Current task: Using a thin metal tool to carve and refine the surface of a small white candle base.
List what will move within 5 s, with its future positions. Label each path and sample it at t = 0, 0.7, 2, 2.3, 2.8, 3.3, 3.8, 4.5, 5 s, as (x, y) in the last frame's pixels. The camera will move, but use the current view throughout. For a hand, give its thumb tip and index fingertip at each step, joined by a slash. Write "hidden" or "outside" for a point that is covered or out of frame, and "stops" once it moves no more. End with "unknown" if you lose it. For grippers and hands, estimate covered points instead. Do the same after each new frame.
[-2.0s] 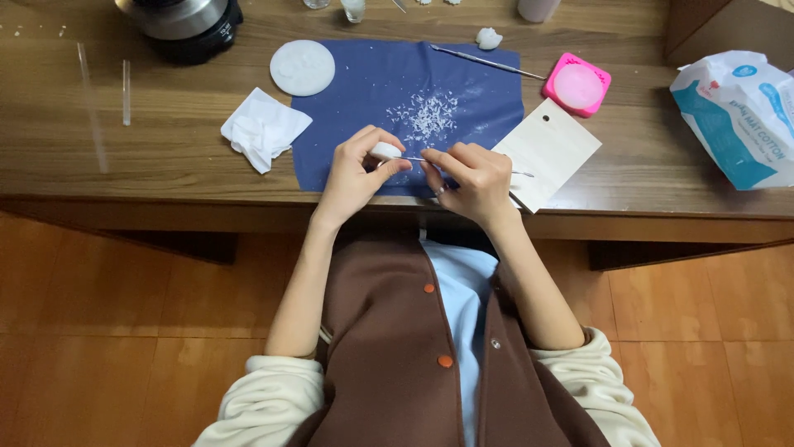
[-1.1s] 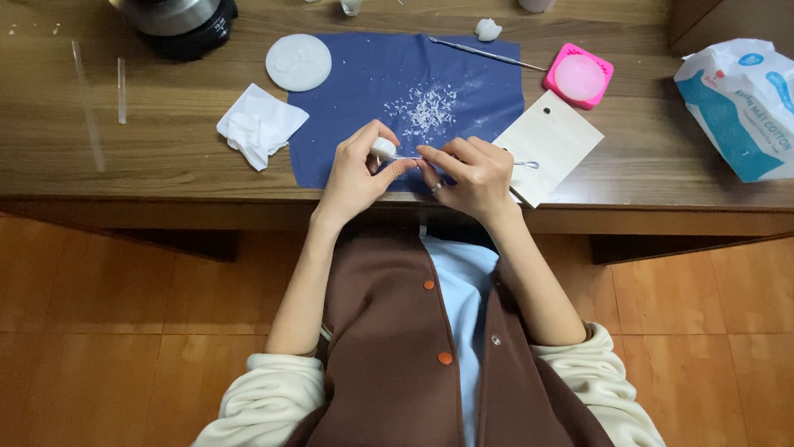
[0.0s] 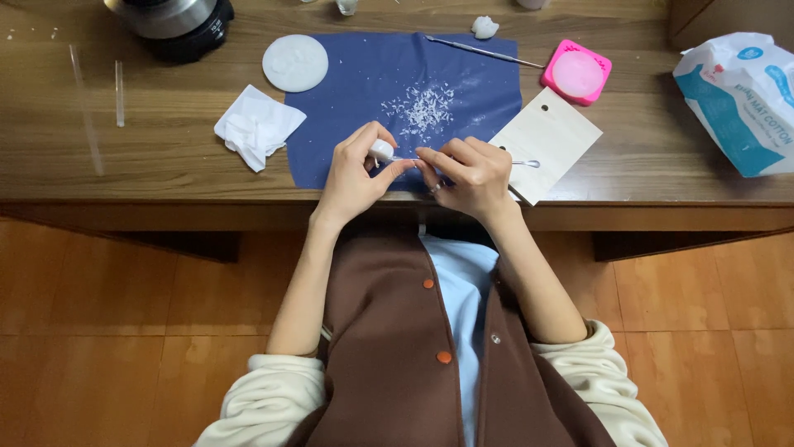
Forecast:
small white candle: (381, 151) (382, 152) (382, 156) (381, 157) (375, 150) (373, 151) (379, 139) (386, 138) (392, 137)
left hand: (412, 161)/(393, 152) (414, 162)/(393, 152) (412, 157)/(394, 153) (412, 157)/(392, 155) (405, 147)/(387, 144) (408, 158)/(377, 129) (394, 153)/(393, 115) (404, 158)/(392, 116) (405, 159)/(396, 116)

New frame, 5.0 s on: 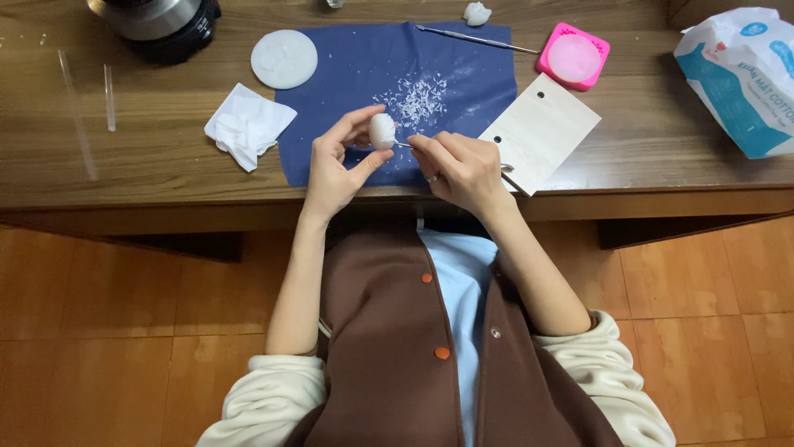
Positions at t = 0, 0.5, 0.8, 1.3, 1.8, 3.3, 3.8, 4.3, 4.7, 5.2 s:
small white candle: (382, 130) (380, 135) (382, 137) (382, 138) (373, 127) (369, 138) (372, 137) (375, 139) (382, 147) (379, 147)
left hand: (397, 153)/(385, 109) (396, 152)/(382, 120) (399, 158)/(385, 122) (398, 156)/(382, 126) (390, 138)/(371, 112) (395, 153)/(364, 129) (393, 158)/(367, 129) (388, 153)/(371, 130) (393, 164)/(376, 139) (398, 169)/(370, 142)
right hand: (421, 146)/(411, 143) (420, 151)/(408, 148) (428, 158)/(409, 152) (430, 152)/(402, 146) (425, 142)/(416, 145) (427, 153)/(405, 146) (435, 149)/(411, 140) (435, 144)/(409, 133) (438, 141)/(410, 130) (431, 151)/(404, 138)

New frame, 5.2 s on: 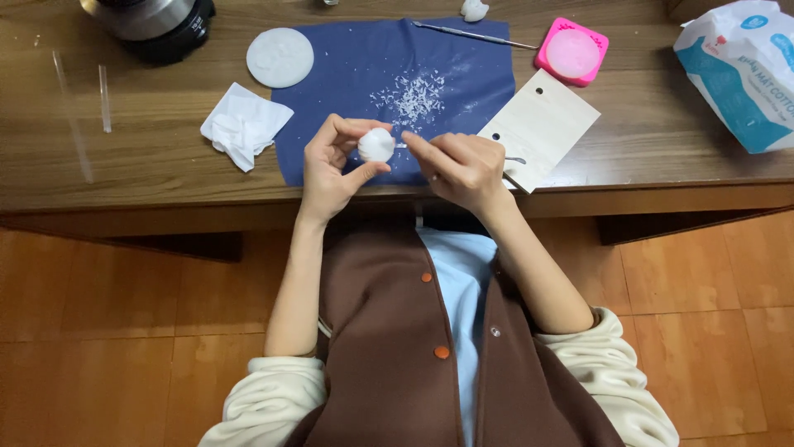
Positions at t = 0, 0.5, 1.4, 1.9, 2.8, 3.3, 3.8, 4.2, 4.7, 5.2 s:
small white candle: (376, 145) (370, 141) (371, 129) (370, 128) (426, 88) (463, 77) (418, 124) (426, 151) (410, 130) (422, 168)
thin metal carving tool with spoon end: (457, 153) (456, 149) (471, 143) (468, 147) (469, 138) stops
left hand: (396, 168)/(367, 140) (379, 156)/(370, 128) (365, 123)/(382, 111) (367, 125)/(381, 111) (370, 122)/(374, 93) (397, 127)/(383, 91) (448, 153)/(410, 87) (450, 188)/(432, 112) (384, 134)/(427, 94) (448, 211)/(433, 124)
right hand: (429, 149)/(402, 136) (431, 143)/(407, 132) (419, 125)/(414, 116) (434, 118)/(433, 120) (427, 101)/(438, 92) (456, 85)/(475, 64) (430, 162)/(429, 101) (451, 130)/(435, 140) (425, 136)/(417, 150) (433, 172)/(438, 141)

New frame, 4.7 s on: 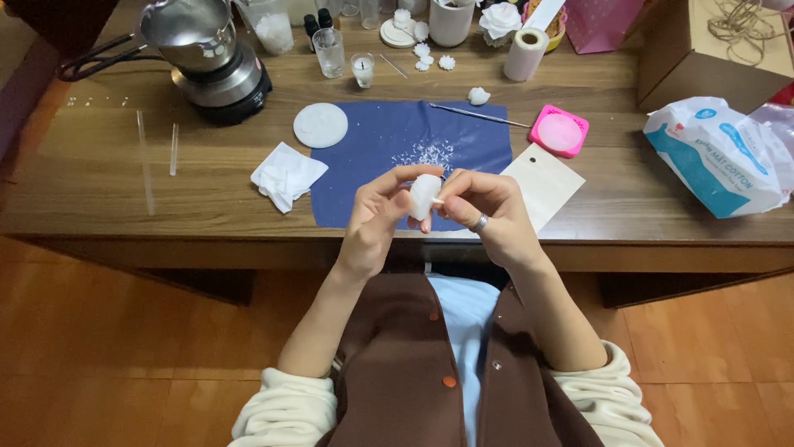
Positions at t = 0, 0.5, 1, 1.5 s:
small white candle: (424, 196) (434, 225) (436, 239) (434, 237)
left hand: (405, 199)/(438, 170) (453, 259)/(443, 193) (461, 268)/(443, 209) (446, 266)/(443, 207)
right hand: (436, 201)/(430, 211) (442, 228)/(447, 205) (435, 269)/(443, 218) (428, 253)/(451, 207)

